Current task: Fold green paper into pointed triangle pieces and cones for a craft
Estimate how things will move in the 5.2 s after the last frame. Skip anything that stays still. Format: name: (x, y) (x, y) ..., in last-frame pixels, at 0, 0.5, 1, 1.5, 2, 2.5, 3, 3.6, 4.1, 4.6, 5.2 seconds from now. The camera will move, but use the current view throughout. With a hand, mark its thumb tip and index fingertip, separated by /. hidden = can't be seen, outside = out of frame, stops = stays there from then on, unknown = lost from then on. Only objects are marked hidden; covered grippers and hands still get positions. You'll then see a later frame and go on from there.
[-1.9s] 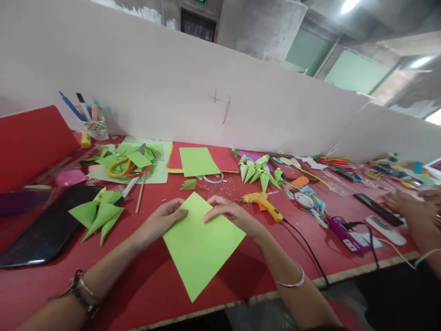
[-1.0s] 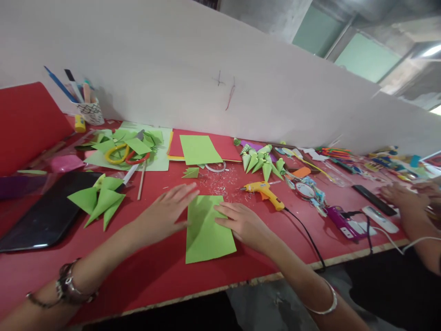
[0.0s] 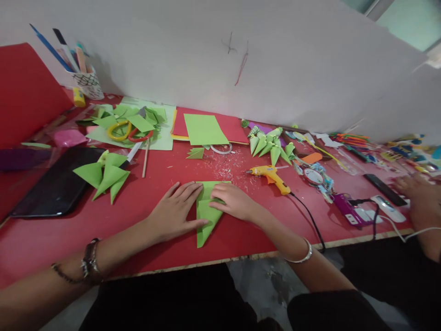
left hand: (208, 222)/(204, 188) (208, 226)/(204, 188) (207, 234)/(204, 187) (205, 238)/(203, 187) (204, 240)/(201, 188) (202, 240)/(202, 202) (200, 240)/(208, 212) (198, 241)/(210, 212) (194, 240)/(209, 212) (198, 239)/(210, 211) (196, 240)/(208, 204)
right hand: (207, 205)/(212, 203) (205, 201)/(211, 200) (205, 198)/(210, 198) (205, 197)/(210, 198) (206, 197)/(210, 198) (206, 196)/(209, 198) (206, 197)/(209, 198) (204, 198)/(208, 193) (216, 260)/(204, 239) (237, 216)/(227, 202) (234, 211)/(225, 199)

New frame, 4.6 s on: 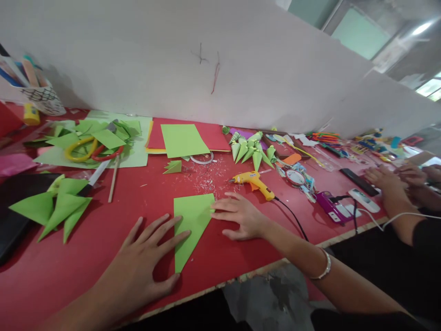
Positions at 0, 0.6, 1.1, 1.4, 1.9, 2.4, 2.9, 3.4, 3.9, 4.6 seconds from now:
left hand: (177, 269)/(191, 233) (176, 271)/(188, 225) (178, 251)/(182, 210) (176, 235)/(175, 196) (167, 240)/(173, 223) (156, 248)/(174, 228) (163, 252)/(178, 233) (170, 251)/(181, 218) (176, 256)/(183, 218) (176, 256)/(189, 224)
right hand: (221, 234)/(210, 219) (218, 228)/(208, 215) (212, 227)/(204, 205) (214, 216)/(208, 200) (206, 237)/(195, 228) (196, 242)/(188, 224) (193, 223)/(195, 224) (188, 221)/(195, 220) (190, 217)/(196, 220) (191, 215)/(196, 220)

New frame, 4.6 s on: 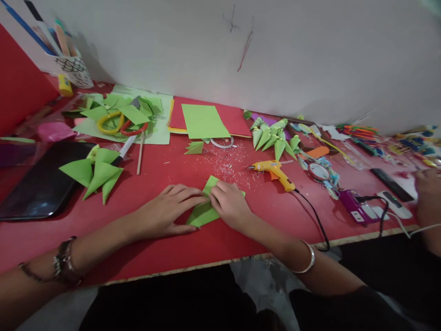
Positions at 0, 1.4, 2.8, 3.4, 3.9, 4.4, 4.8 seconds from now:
left hand: (197, 228)/(209, 202) (170, 229)/(192, 233) (163, 239)/(189, 236) (164, 242)/(187, 238) (183, 242)/(182, 238) (188, 222)/(182, 226) (153, 135)/(150, 144)
right hand: (210, 194)/(213, 199) (209, 194)/(212, 198) (201, 224)/(208, 211) (240, 205)/(245, 198) (231, 216)/(227, 200) (230, 214)/(226, 200) (233, 212)/(226, 199)

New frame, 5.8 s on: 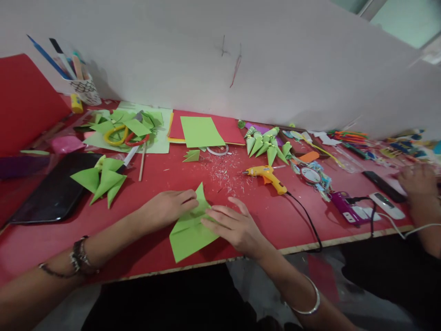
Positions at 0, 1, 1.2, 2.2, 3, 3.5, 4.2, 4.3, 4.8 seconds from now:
green paper sheet: (194, 227) (198, 212) (198, 215) (200, 211) stops
left hand: (185, 207)/(194, 206) (187, 229)/(179, 232) (188, 231)/(190, 229) (184, 222)/(176, 225) (189, 244)/(201, 232) (167, 242)/(184, 229) (157, 246)/(179, 226) (156, 245)/(179, 226) (165, 238)/(178, 228)
right hand: (215, 226)/(202, 222) (204, 226)/(204, 225) (205, 227)/(202, 227) (201, 223)/(208, 223) (200, 221)/(204, 219) (202, 221)/(203, 209) (208, 249)/(200, 227) (214, 248)/(205, 227) (222, 238)/(214, 225)

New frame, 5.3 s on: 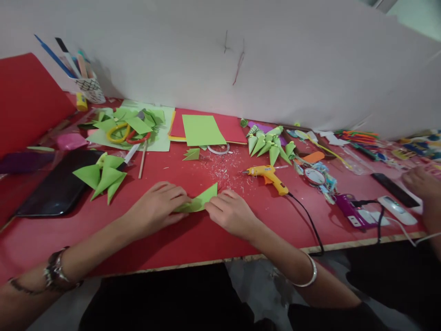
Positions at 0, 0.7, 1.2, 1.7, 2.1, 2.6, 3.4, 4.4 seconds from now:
green paper sheet: (200, 200) (218, 208) (208, 213) (215, 226) (196, 217) (189, 206) (183, 222) (201, 188)
left hand: (186, 212)/(189, 204) (162, 183)/(160, 190) (194, 198)/(184, 210) (197, 200)/(181, 218) (179, 197)/(161, 214) (189, 188)/(190, 193) (173, 206)/(171, 213) (161, 192)/(156, 201)
right hand: (211, 207)/(210, 211) (225, 193)/(227, 202) (212, 196)/(210, 202) (209, 202)/(209, 207) (229, 194)/(228, 200) (203, 193)/(204, 199) (210, 205)/(212, 211) (233, 192)/(227, 197)

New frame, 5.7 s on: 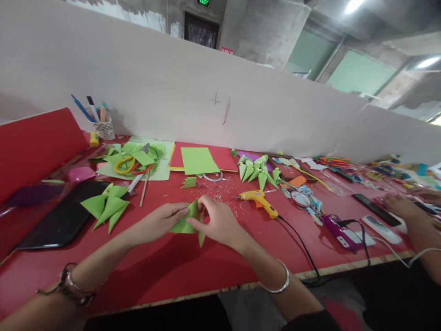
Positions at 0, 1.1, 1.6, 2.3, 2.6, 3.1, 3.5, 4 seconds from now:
green paper sheet: (190, 222) (193, 227) (187, 232) (185, 228) (190, 232) (193, 219) (192, 220) (189, 206)
left hand: (190, 211)/(191, 221) (189, 202)/(186, 213) (190, 204)/(187, 217) (187, 205)/(180, 216) (188, 204)/(182, 217) (185, 205)/(171, 216) (183, 205)/(171, 216) (178, 197)/(170, 208)
right hand: (191, 219)/(201, 212) (198, 206)/(201, 215) (196, 207)/(203, 221) (188, 223)/(196, 221) (191, 224)/(201, 229) (203, 203)/(212, 216) stops

